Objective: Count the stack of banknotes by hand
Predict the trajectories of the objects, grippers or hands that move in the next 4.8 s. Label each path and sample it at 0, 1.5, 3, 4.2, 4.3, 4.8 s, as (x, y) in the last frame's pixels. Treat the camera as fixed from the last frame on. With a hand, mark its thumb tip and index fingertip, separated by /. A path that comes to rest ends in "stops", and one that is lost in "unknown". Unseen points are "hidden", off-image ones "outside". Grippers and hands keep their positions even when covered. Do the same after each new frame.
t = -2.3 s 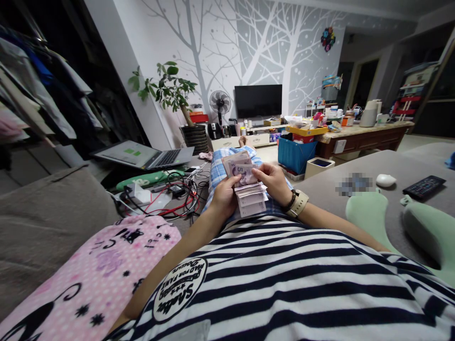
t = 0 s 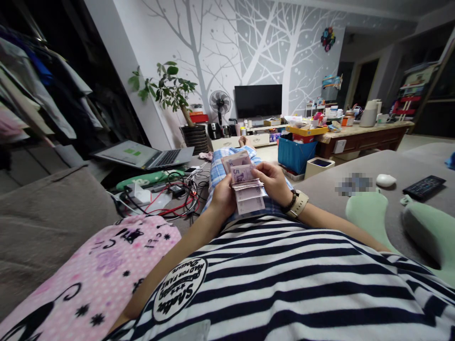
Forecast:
right hand: (245, 169)/(255, 177) (245, 166)/(257, 175) (246, 167)/(255, 175) (250, 163)/(258, 179) (252, 162)/(257, 182) (239, 175)/(257, 175)

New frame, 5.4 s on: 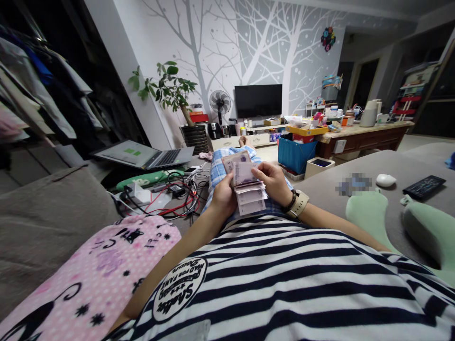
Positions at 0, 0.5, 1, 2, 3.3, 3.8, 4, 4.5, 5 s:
right hand: (245, 167)/(259, 177) (242, 169)/(258, 177) (245, 167)/(256, 176) (256, 159)/(257, 181) (244, 168)/(258, 176) stops

